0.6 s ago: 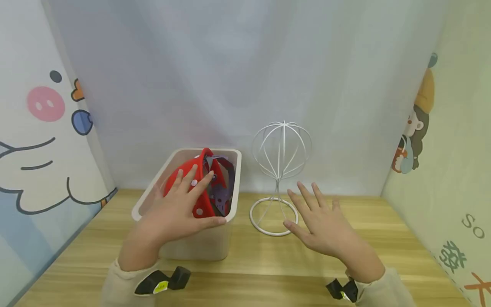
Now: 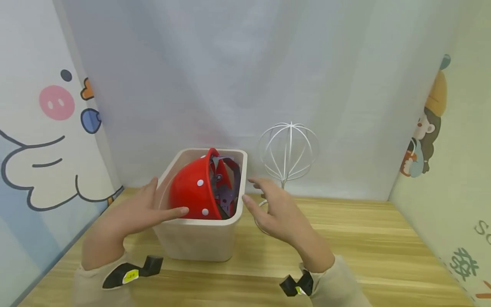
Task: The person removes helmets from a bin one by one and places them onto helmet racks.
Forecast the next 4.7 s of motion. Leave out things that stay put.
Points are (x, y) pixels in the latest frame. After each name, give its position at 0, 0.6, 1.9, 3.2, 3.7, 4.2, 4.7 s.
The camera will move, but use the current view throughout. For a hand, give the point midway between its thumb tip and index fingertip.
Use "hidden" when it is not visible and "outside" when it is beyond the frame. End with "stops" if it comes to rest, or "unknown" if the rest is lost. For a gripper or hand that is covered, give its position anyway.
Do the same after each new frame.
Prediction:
red safety helmet: (201, 188) (201, 188) (201, 186) (210, 152) (264, 125) (286, 123) (287, 144)
left hand: (175, 190) (175, 201) (176, 203) (172, 199) (178, 201) (175, 201) (179, 201)
right hand: (242, 187) (222, 161) (195, 170) (249, 136) (307, 124) (324, 126) (319, 144)

